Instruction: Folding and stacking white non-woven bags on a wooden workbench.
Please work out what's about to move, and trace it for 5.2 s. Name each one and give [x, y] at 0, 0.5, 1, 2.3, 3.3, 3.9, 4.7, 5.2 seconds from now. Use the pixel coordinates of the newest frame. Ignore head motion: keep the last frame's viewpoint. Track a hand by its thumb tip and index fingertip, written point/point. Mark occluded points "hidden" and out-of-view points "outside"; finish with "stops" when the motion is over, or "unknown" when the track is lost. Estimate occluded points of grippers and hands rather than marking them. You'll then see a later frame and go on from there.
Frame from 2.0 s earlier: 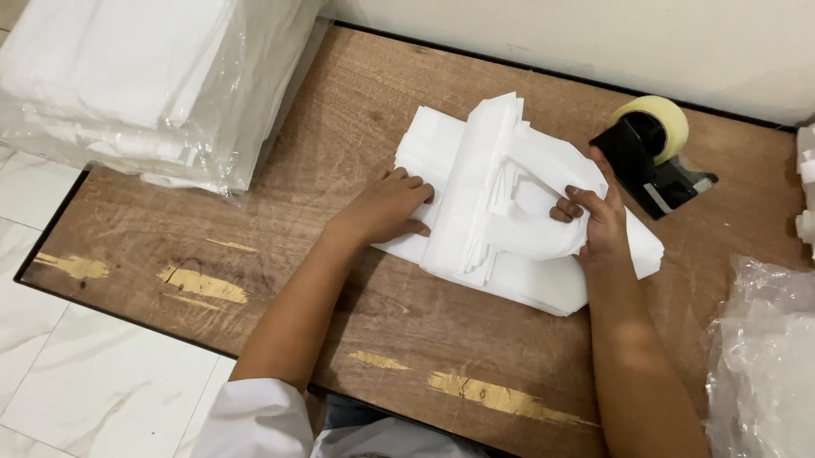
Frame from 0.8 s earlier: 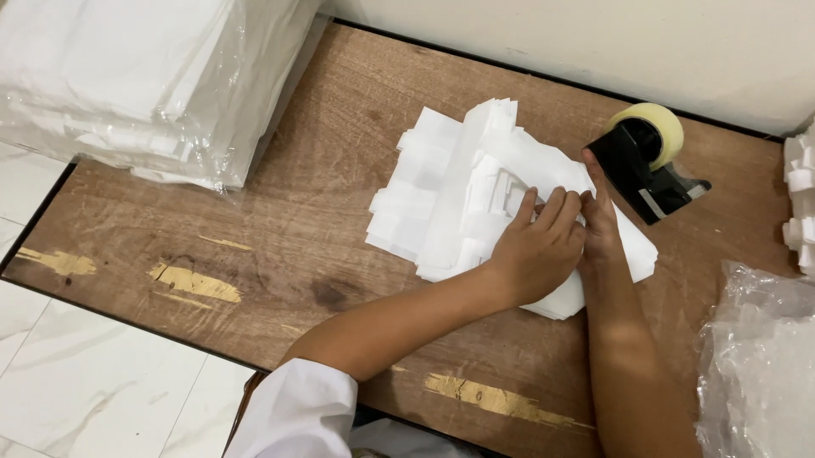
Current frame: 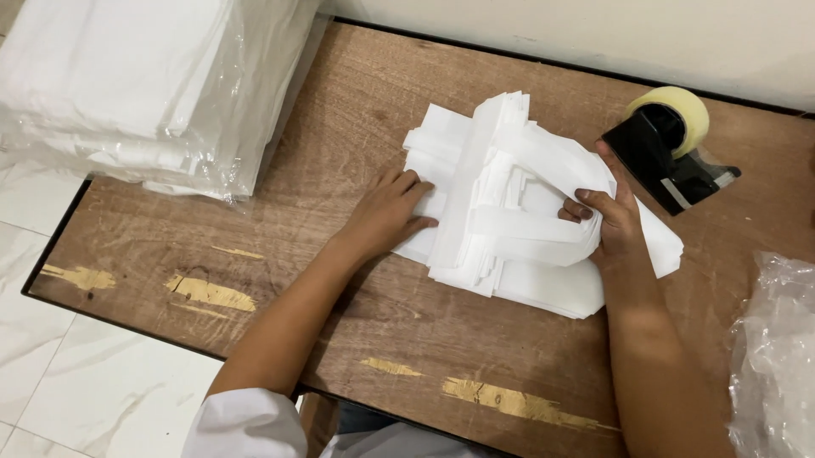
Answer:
stack of white non-woven bags: [528, 214] [522, 212] [549, 214] [547, 210] [525, 224] [488, 211] [493, 213] [495, 209]
left hand: [433, 222]/[431, 188] [363, 145]/[355, 141] [543, 221]/[572, 189] [557, 293]/[576, 207] [417, 204]/[412, 166] [382, 195]/[362, 164] [381, 200]/[376, 171] [384, 201]/[368, 166]
right hand: [581, 198]/[599, 149] [581, 198]/[600, 147] [582, 195]/[598, 148] [577, 199]/[601, 147] [642, 166]/[629, 116] [595, 227]/[624, 193] [561, 179]/[575, 137] [421, 287]/[415, 221]

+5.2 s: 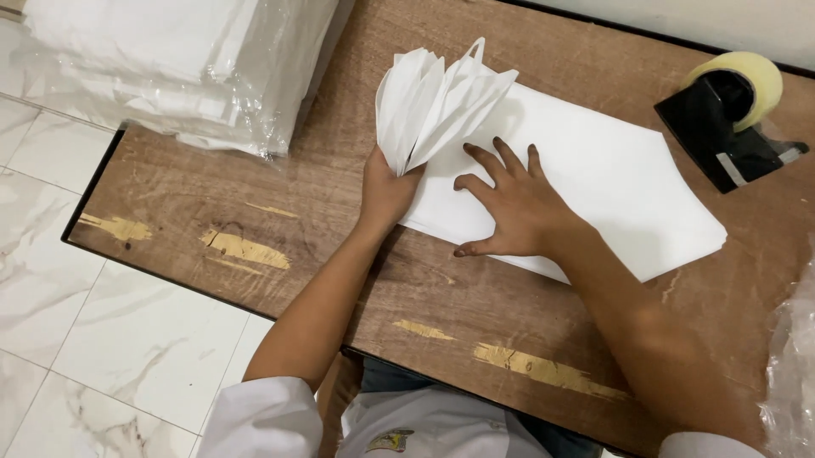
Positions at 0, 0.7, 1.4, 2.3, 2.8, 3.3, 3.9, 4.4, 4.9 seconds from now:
left hand: [424, 164]/[409, 127] [427, 163]/[411, 129] [426, 161]/[412, 123] [441, 182]/[430, 127] [480, 209]/[479, 158] [489, 203]/[488, 162] [502, 199]/[523, 154] [509, 203]/[520, 158] [508, 197]/[518, 161]
right hand: [459, 253]/[454, 186] [435, 239]/[461, 207] [610, 167]/[633, 136] [649, 201]/[677, 180] [650, 200]/[678, 179] [652, 201]/[678, 179] [649, 200]/[676, 180] [562, 139]/[558, 107] [483, 125]/[464, 108]

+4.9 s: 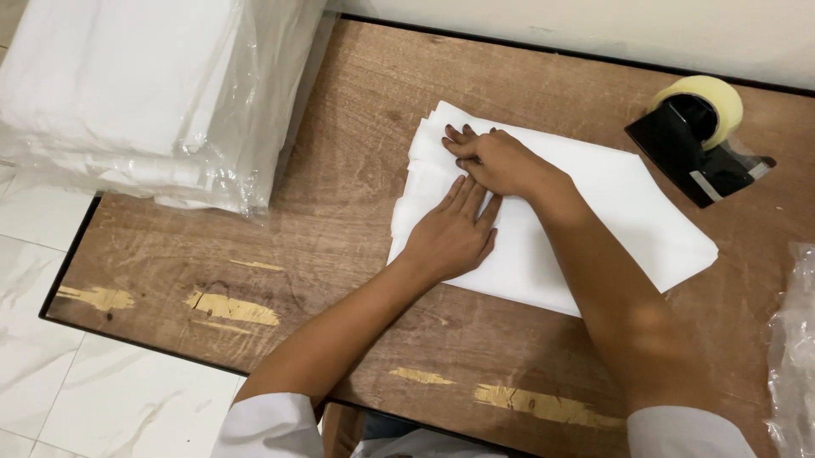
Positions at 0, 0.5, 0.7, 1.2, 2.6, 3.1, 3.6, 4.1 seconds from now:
left hand: [493, 232]/[499, 195] [491, 300]/[493, 220] stops
right hand: [461, 163]/[441, 147] [461, 160]/[446, 135] [447, 144]/[461, 95] [444, 144]/[457, 104] [448, 111]/[450, 108] [446, 118]/[448, 111] [442, 115]/[444, 111] [578, 154]/[577, 134]

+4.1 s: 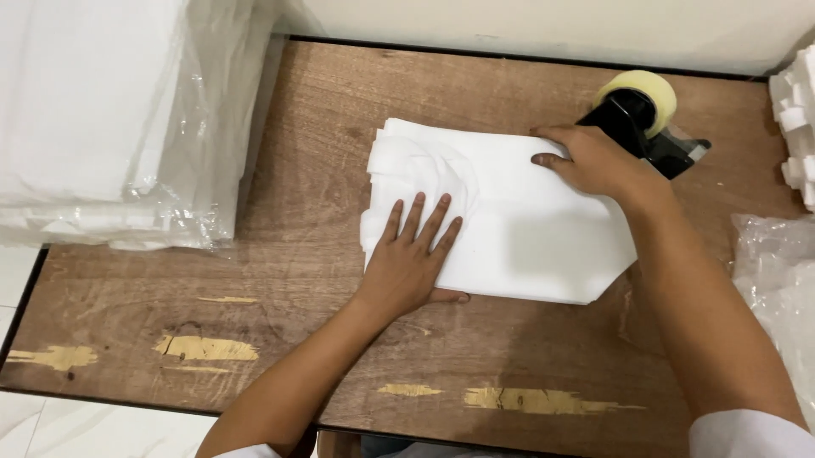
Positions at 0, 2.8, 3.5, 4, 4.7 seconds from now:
stack of white non-woven bags: [499, 214] [535, 287] [521, 282] [517, 306] hidden
white non-woven bag: hidden [591, 167] [497, 188] [502, 191] [506, 209]
left hand: [468, 302]/[460, 220] [472, 299]/[449, 225] [458, 279]/[456, 259] [424, 239]/[401, 223] [391, 207]/[374, 173]
right hand: [534, 153]/[531, 134] [768, 94]/[717, 43] [619, 160]/[624, 139] [628, 164]/[627, 142] [606, 197]/[626, 175]

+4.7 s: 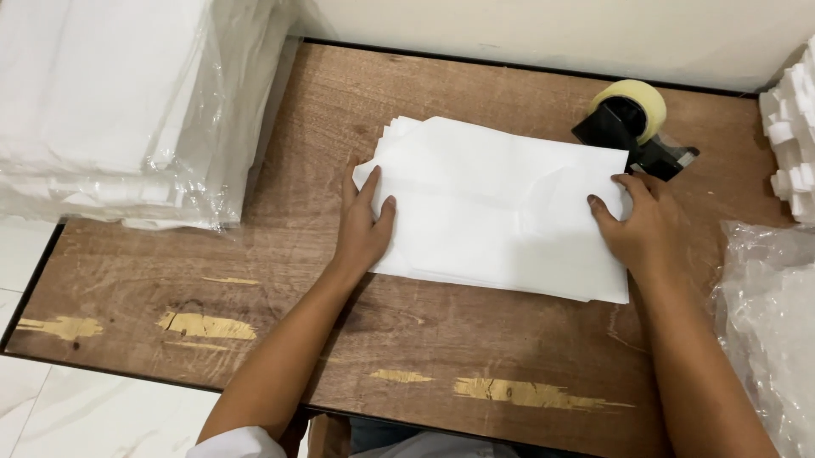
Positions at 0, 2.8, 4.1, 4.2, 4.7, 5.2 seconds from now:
white non-woven bag: [499, 206] [507, 211] [593, 292] [593, 292] hidden hidden
left hand: [390, 198]/[376, 166] [404, 202]/[401, 173] [377, 188]/[389, 174] [367, 185]/[387, 174] [383, 191]/[346, 159] [377, 188]/[344, 153]

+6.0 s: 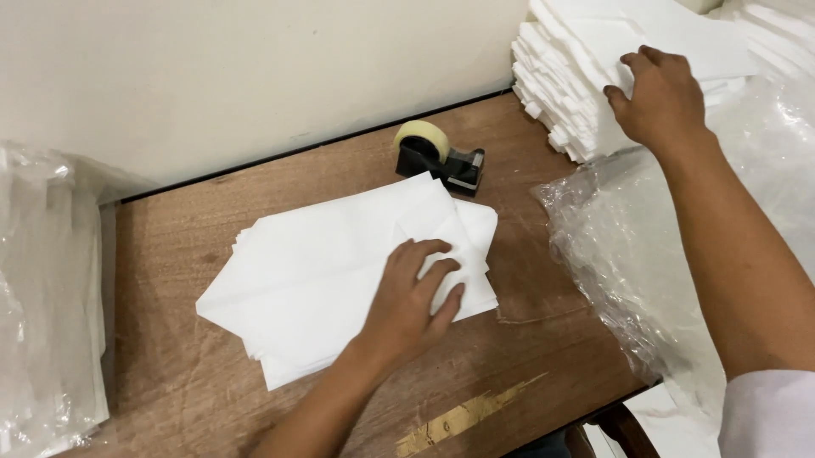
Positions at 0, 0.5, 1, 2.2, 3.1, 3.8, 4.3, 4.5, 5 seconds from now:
white non-woven bag: [649, 36] [663, 34] [575, 162] [339, 269] [335, 276] stops
white non-woven bag: hidden hidden hidden hidden [641, 59] [639, 44] [599, 144] [603, 199] [447, 147]
left hand: [460, 285]/[457, 264] [516, 249]/[521, 242] [436, 180]/[442, 174] [222, 343]/[226, 322] [416, 238]/[409, 220] [532, 248]/[524, 223] [411, 192]/[432, 195] [424, 189]/[418, 190] [326, 180]/[296, 169]
right hand: [609, 89]/[625, 59] [665, 75]/[655, 62] [759, 123]/[761, 137] [406, 181]/[398, 183] [545, 86]/[547, 79] [634, 103]/[612, 88] [712, 111]/[705, 95] [722, 87]/[681, 26] [637, 72]/[620, 59]

